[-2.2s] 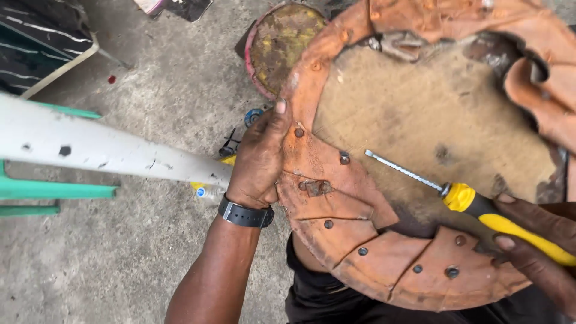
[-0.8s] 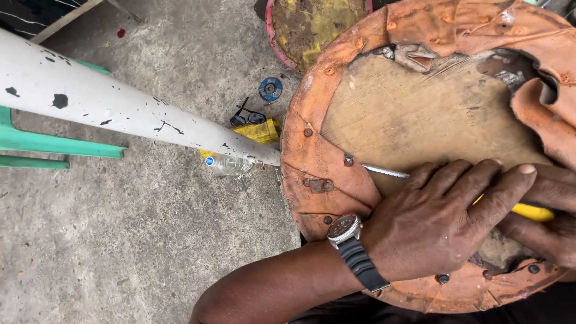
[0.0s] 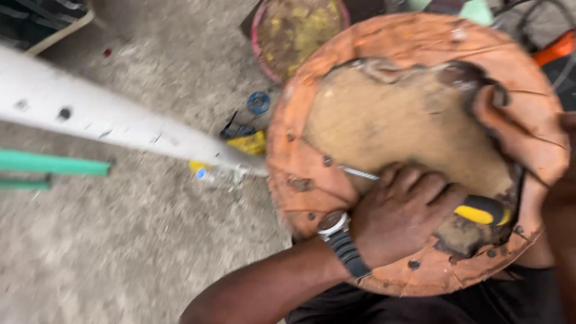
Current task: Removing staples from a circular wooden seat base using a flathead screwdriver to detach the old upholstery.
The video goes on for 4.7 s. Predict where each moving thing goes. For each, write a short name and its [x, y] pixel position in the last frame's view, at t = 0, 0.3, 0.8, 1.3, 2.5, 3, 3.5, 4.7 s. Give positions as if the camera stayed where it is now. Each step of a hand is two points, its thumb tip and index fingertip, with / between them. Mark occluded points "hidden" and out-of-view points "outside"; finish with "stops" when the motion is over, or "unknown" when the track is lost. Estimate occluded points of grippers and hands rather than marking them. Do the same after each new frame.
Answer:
round wooden seat base with orange upholstery: [419, 151] [437, 146] [430, 157] [451, 147] [450, 150] [455, 161] [455, 158] [463, 150]
yellow and black flathead screwdriver: [455, 204] [474, 193] [439, 183] [437, 169] [458, 184] [456, 171] [437, 168] [446, 180]
dark metal tack: [328, 162] [328, 162] [328, 162] hidden [362, 148] [365, 153] hidden hidden
left hand: [450, 209]/[464, 185] [471, 199]/[479, 173] [337, 176]/[338, 151] [346, 158]/[346, 143] [369, 171]/[360, 150] [372, 170]/[364, 149] [378, 171]/[369, 148] [374, 166]/[368, 145]
right hand: [531, 171]/[536, 156] [479, 207]/[494, 166] [476, 187]/[465, 182] [460, 185]/[462, 160] [489, 206]/[493, 176] [481, 184]/[484, 161] [450, 170]/[478, 171] [470, 196]/[474, 178]

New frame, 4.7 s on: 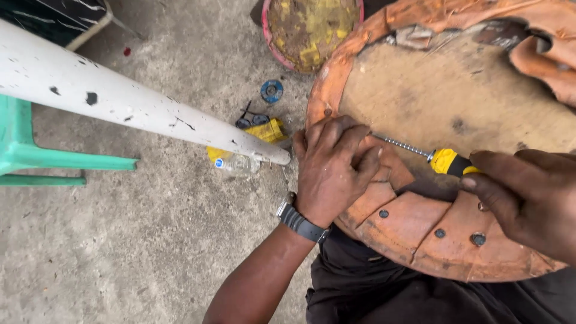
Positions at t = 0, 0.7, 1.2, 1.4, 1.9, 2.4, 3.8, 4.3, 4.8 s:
round wooden seat base with orange upholstery: [464, 131] [472, 141] [472, 149] [472, 150] [477, 146] [479, 147] hidden hidden [477, 140]
yellow and black flathead screwdriver: [450, 163] [454, 170] [472, 173] [471, 173] [477, 173] [476, 176] hidden hidden [503, 204]
left hand: [375, 154]/[367, 133] [372, 149]/[367, 131] [364, 148]/[361, 135] [368, 148]/[357, 140] [355, 151]/[350, 140] [352, 158]/[350, 143] [302, 171]/[302, 174] [297, 147]/[304, 149] [343, 122]/[346, 111]
right hand: [476, 178]/[478, 159] [491, 172]/[479, 181] [510, 178]/[503, 177] [511, 178]/[502, 179] [514, 181]/[509, 177] [512, 186]/[509, 182] unknown

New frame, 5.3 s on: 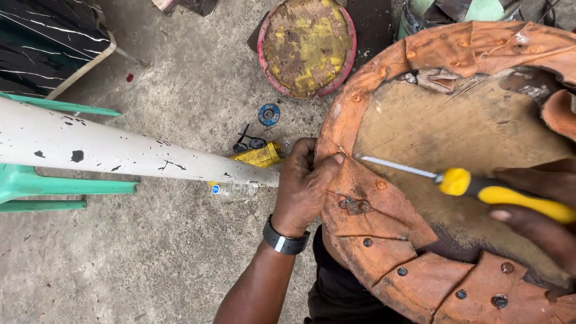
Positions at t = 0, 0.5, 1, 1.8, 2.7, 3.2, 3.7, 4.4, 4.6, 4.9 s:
round wooden seat base with orange upholstery: [477, 180] [466, 167] [466, 167] [471, 177] [459, 168] [455, 154] [459, 159] [455, 161] [455, 162] [460, 164]
yellow and black flathead screwdriver: [464, 184] [437, 187] [429, 175] [468, 217] [443, 200] [424, 189] [448, 193] [461, 188] [462, 190] [450, 182]
left hand: [337, 159]/[332, 152] [320, 146]/[328, 150] [319, 150]/[328, 147] [447, 234]/[480, 184] [420, 211]/[447, 181] [425, 210]/[441, 179] [435, 201]/[455, 177] [457, 217]/[461, 170] [459, 215]/[462, 173] [461, 212]/[471, 178]
right hand: [501, 215]/[508, 172] [468, 213]/[481, 176] [460, 204]/[466, 178] [460, 226]/[463, 205] unknown

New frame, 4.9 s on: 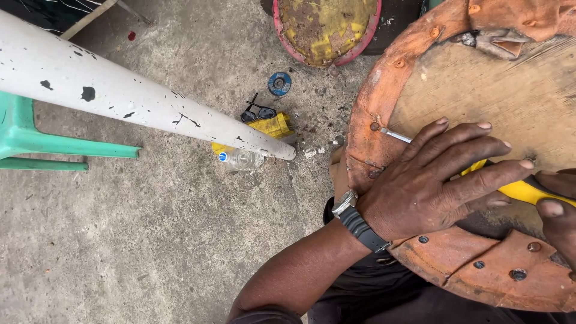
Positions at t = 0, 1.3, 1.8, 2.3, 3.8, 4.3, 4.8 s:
round wooden seat base with orange upholstery: [504, 151] [501, 146] [505, 149] [499, 155] [486, 153] [483, 145] [511, 146]
yellow and black flathead screwdriver: [481, 171] [494, 158] [493, 166] [450, 172] [496, 167] [489, 160] [512, 163]
left hand: [495, 203]/[519, 167] [505, 178]/[503, 144] [496, 182]/[489, 145] [452, 184]/[462, 142] [485, 174]/[498, 146] [475, 166]/[489, 139] [469, 167]/[501, 141]

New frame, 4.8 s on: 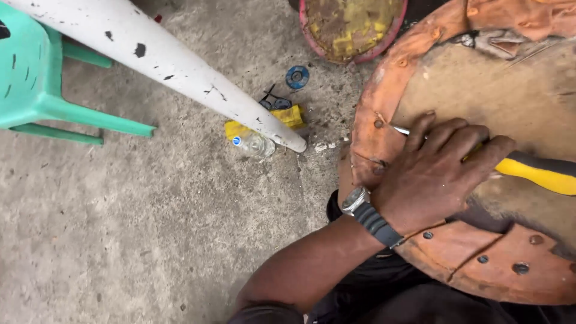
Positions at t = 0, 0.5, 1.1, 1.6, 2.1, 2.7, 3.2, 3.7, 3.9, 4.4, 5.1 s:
round wooden seat base with orange upholstery: [504, 148] [480, 144] [490, 143] [482, 150] [482, 157] [487, 159] [484, 158] [487, 157] [483, 154] [489, 154] [489, 152]
yellow and black flathead screwdriver: [504, 165] [457, 152] [450, 120] [462, 155] [460, 168] [465, 164] [472, 154] [466, 167] [463, 160] stops
left hand: [466, 167]/[495, 144] [439, 164]/[432, 128] [378, 160]/[345, 122] [374, 165]/[346, 122] [377, 171]/[351, 125] [374, 173]/[342, 117] [376, 174]/[344, 117] [376, 174]/[345, 117] [374, 172]/[344, 116] [383, 174]/[369, 129] [381, 172]/[367, 125]
right hand: [507, 151]/[536, 106] [475, 170]/[484, 144] [471, 138]/[474, 109] [488, 165]/[479, 158] [491, 161]/[472, 180] [481, 185]/[486, 147] [489, 173]/[487, 145] [495, 161]/[483, 186] [483, 184]/[481, 158] [480, 176]/[471, 143] [481, 170]/[468, 160]

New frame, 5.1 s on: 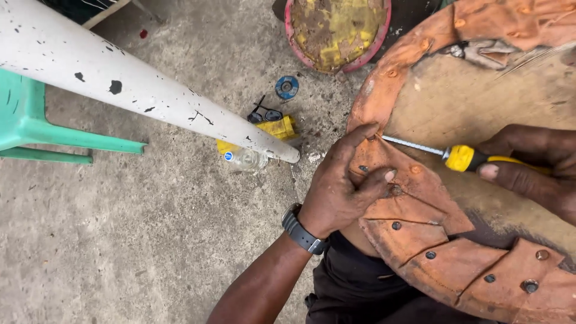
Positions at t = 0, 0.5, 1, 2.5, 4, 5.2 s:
round wooden seat base with orange upholstery: [504, 157] [512, 166] [510, 168] [515, 168] [515, 164] [508, 162]
yellow and black flathead screwdriver: [468, 159] [484, 154] [488, 183] [475, 194] [471, 173] [520, 160]
rusty metal tack: [371, 137] [371, 137] [371, 137] [371, 137] [385, 134] hidden
left hand: [388, 177]/[372, 129] [395, 183]/[380, 133] [395, 180]/[360, 114] [393, 171]/[360, 115] [389, 169]/[359, 112] [366, 140]/[372, 129]
right hand: [490, 173]/[476, 163] [498, 180]/[491, 145] [509, 210]/[511, 166] [492, 219]/[493, 178] [489, 196]/[477, 160] [541, 179]/[524, 146]

